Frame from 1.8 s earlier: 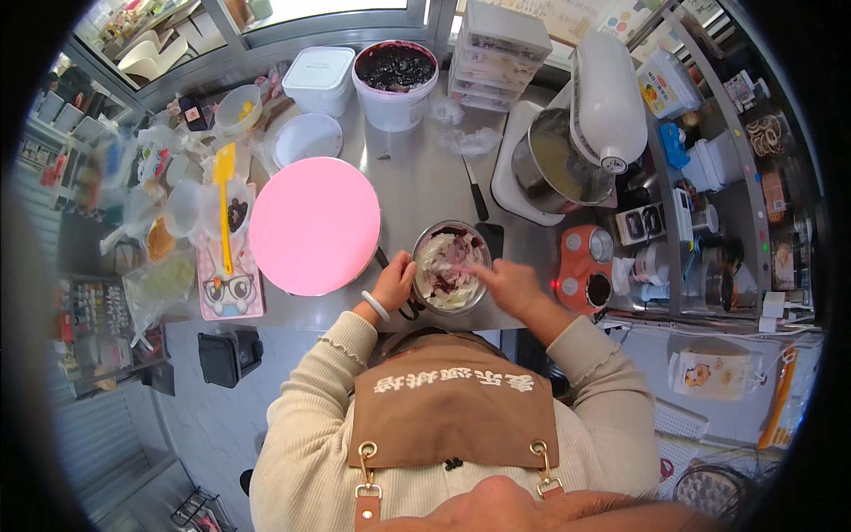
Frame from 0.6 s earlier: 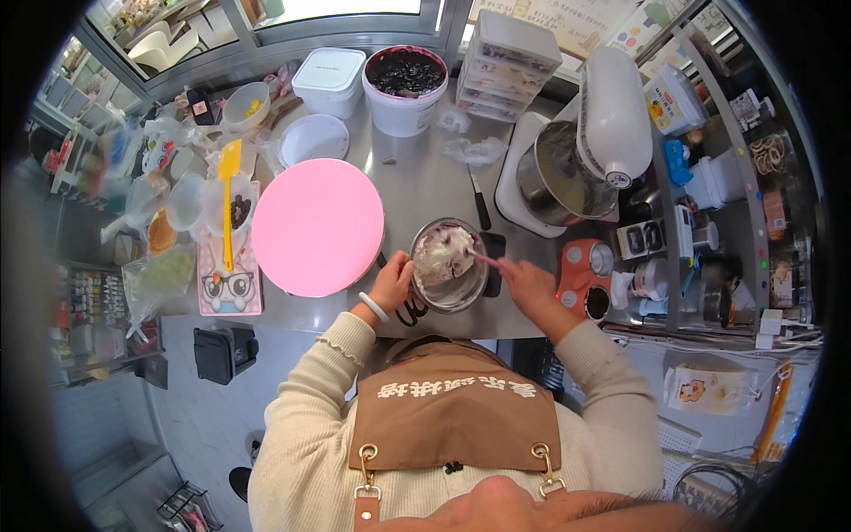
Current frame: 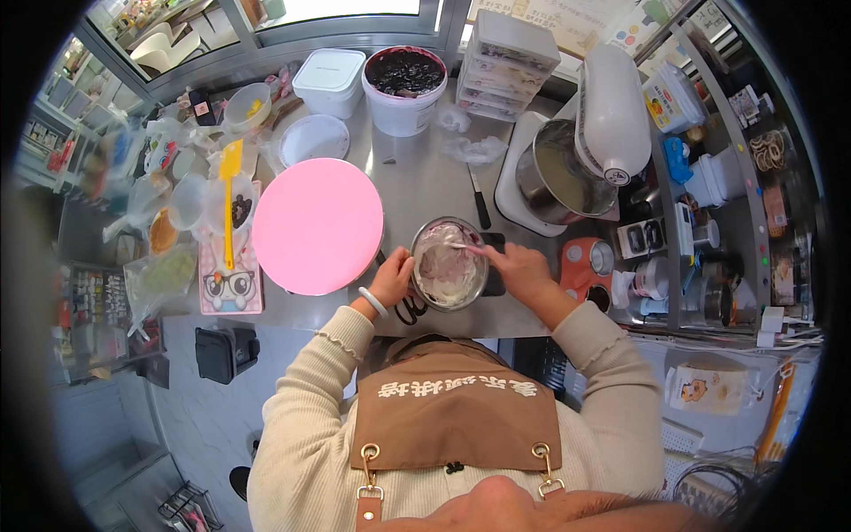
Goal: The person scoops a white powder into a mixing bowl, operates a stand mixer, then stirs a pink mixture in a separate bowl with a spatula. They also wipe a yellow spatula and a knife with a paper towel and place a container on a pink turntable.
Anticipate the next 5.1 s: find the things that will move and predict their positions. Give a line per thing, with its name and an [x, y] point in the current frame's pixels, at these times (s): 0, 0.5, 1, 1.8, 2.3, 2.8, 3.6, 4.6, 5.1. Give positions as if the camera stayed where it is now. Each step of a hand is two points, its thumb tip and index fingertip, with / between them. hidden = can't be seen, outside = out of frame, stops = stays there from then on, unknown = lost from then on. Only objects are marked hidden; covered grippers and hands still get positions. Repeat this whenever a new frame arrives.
small steel bowl of pink cream: [449, 263] [449, 272] [457, 264] [440, 267] [446, 267] [447, 260] [454, 272] [458, 285] [458, 269]
pink spatula: [472, 249] [459, 280] [471, 276] [479, 280] [474, 255] [493, 276] [462, 287] [446, 273] [469, 278]
left hand: [413, 261]/[409, 265] [417, 253]/[414, 261] [418, 264]/[417, 270] [406, 262]/[405, 267] [409, 260]/[409, 264] [412, 258]/[410, 263] [409, 265]/[407, 270] [429, 253]/[428, 261] [417, 261]/[417, 268]
right hand: [500, 282]/[483, 269] [480, 284]/[467, 275] [492, 289]/[489, 293] [498, 278]/[486, 270] [498, 274]/[485, 264] [508, 275]/[514, 278] [497, 289]/[478, 279] [477, 272]/[468, 265] [491, 281]/[495, 289]

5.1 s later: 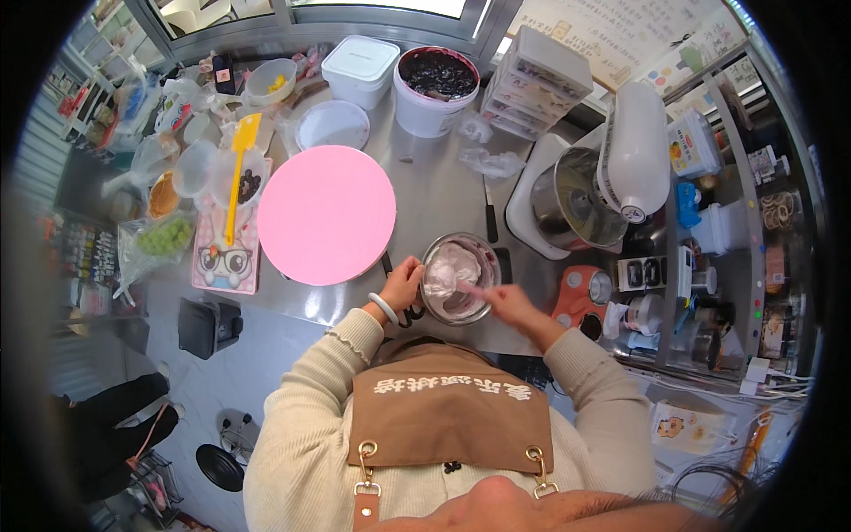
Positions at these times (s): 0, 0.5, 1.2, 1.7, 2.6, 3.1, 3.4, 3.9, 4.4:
pink spatula: [469, 289] [485, 270] [468, 295] [459, 248] [485, 260] [469, 291] [471, 283] [487, 241] [495, 264]
left hand: [420, 265]/[419, 271] [414, 259]/[412, 265] [420, 260]/[419, 266] [433, 251]/[430, 260] [417, 261]/[414, 268] [418, 259]/[415, 265] [418, 259]/[415, 266] [425, 254]/[422, 260] [421, 264]/[419, 271]
right hand: [491, 295]/[494, 304] [508, 288]/[495, 271] [498, 298]/[480, 285] [491, 259]/[482, 250] [511, 293]/[501, 276] [502, 300]/[489, 290] [503, 296]/[490, 285] [518, 265]/[515, 258] [512, 282]/[509, 270]

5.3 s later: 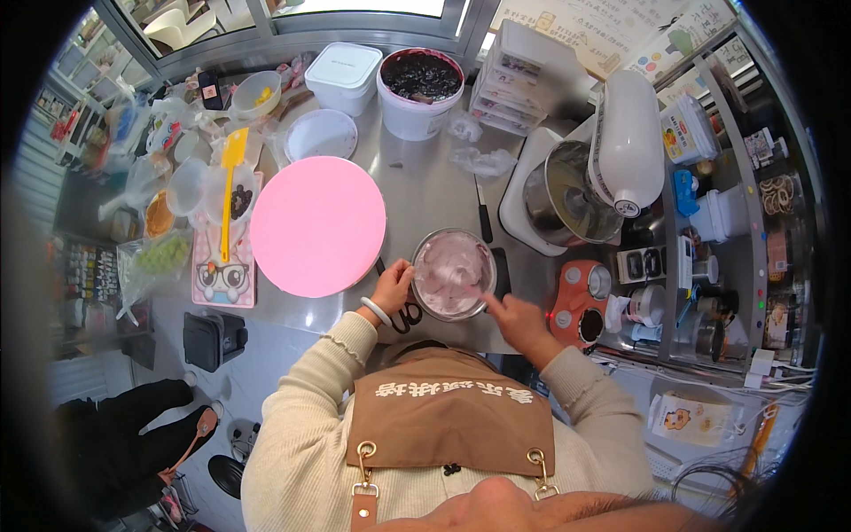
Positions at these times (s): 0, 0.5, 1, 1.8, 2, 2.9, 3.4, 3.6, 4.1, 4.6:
pink spatula: [480, 293] [498, 287] [476, 286] [482, 290] [468, 296] [475, 279] [473, 307] [484, 275] [479, 250] [470, 291]
left hand: [412, 270]/[413, 276] [419, 264]/[418, 272] [418, 269]/[417, 275] [416, 263]/[415, 269] [427, 257]/[425, 264] [418, 269]/[417, 275] [413, 267]/[412, 274] [415, 269]/[415, 275] [423, 267]/[420, 273] [416, 274]/[416, 281]
right hand: [504, 312]/[494, 299] [512, 299]/[514, 294] [496, 305]/[486, 290] [508, 307]/[496, 294] [501, 301]/[478, 295] [497, 301]/[486, 286] [494, 317]/[491, 305] [506, 303]/[505, 291] [510, 260]/[501, 250] [491, 303]/[483, 305]

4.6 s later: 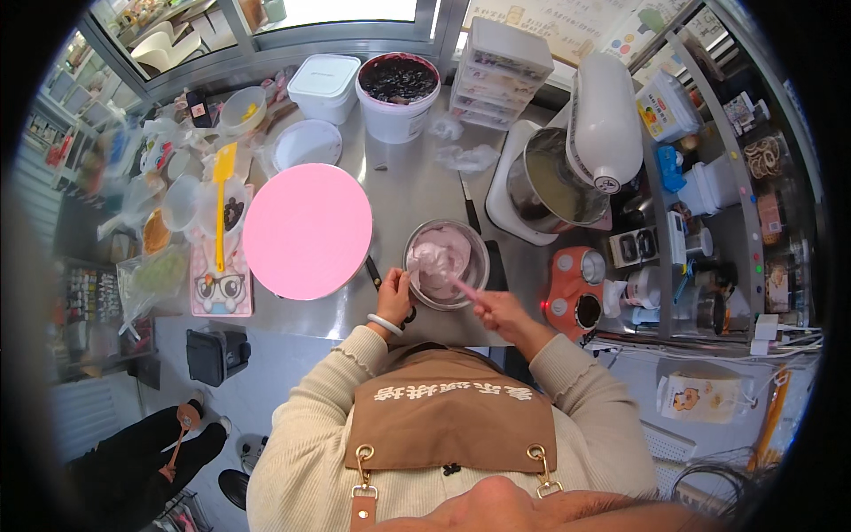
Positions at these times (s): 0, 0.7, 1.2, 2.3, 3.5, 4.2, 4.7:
small steel bowl of pink cream: [445, 265] [445, 266] [437, 255] [485, 254] stops
pink spatula: [461, 285] [465, 275] [455, 294] [522, 283] stops
left hand: [407, 272]/[408, 279] [401, 271]/[402, 278] [390, 268]/[394, 273] [374, 308]/[381, 312] [409, 377]/[391, 380] outside outside
right hand: [484, 295]/[476, 298] [486, 298]/[480, 286] [472, 322]/[479, 299] [494, 332]/[515, 313] [458, 494]/[443, 481] outside outside

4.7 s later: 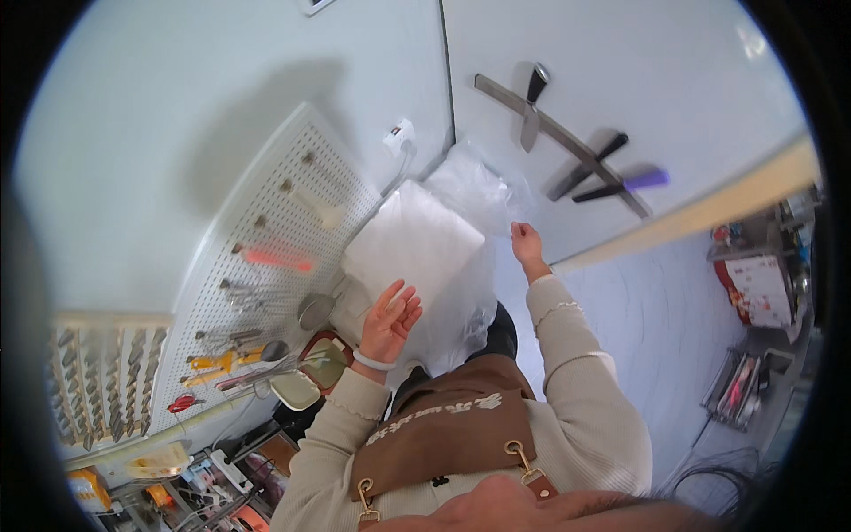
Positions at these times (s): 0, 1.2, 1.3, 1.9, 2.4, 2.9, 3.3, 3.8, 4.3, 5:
white square cake board: [465, 180] [471, 160] [472, 164] [367, 391] outside outside outside outside stops
left hand: [398, 301]/[400, 296] [412, 304]/[418, 313] [411, 304]/[417, 315] [362, 454]/[372, 448] outside outside outside outside stops
right hand: [513, 224]/[512, 231] [488, 186]/[493, 180] [495, 187]/[499, 179] [403, 325]/[400, 316] outside outside outside outside outside outside

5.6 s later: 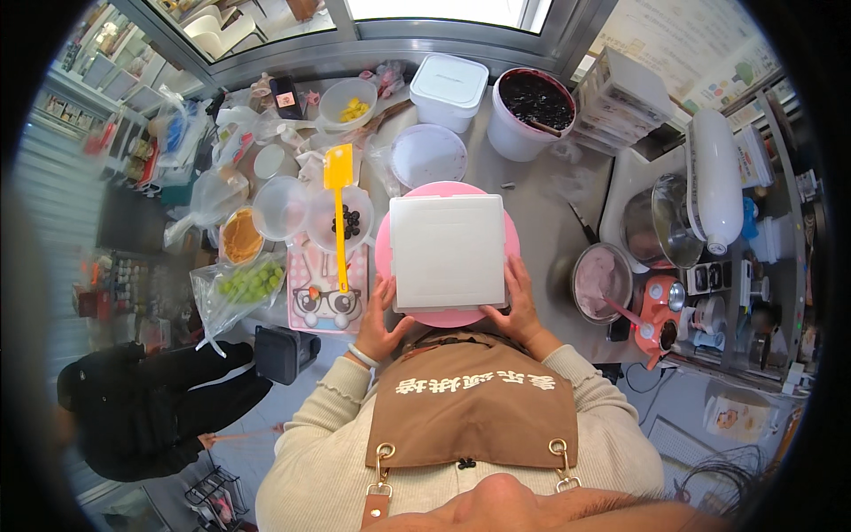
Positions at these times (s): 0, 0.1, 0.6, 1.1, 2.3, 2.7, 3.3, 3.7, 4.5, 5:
white wiping cloth: [310, 160] [310, 160] [310, 160] [310, 160] [314, 149] [304, 138] [380, 262] [471, 313] [489, 185] [535, 219]
left hand: [413, 320]/[386, 279] [413, 321]/[387, 280] [411, 317]/[389, 281] [409, 312]/[389, 279] [305, 171]/[312, 156] [279, 129]/[284, 121] [352, 241]/[349, 238] [475, 306]/[466, 267] [402, 293]/[389, 283] [239, 240]/[227, 240]
right hand: [486, 307]/[506, 263] [486, 307]/[505, 263] [484, 309]/[503, 264] [485, 310]/[503, 265] [443, 256]/[452, 221] [440, 258]/[450, 223] [441, 278]/[446, 229] [475, 307]/[475, 288] [488, 192]/[495, 179] [538, 243]/[544, 227]

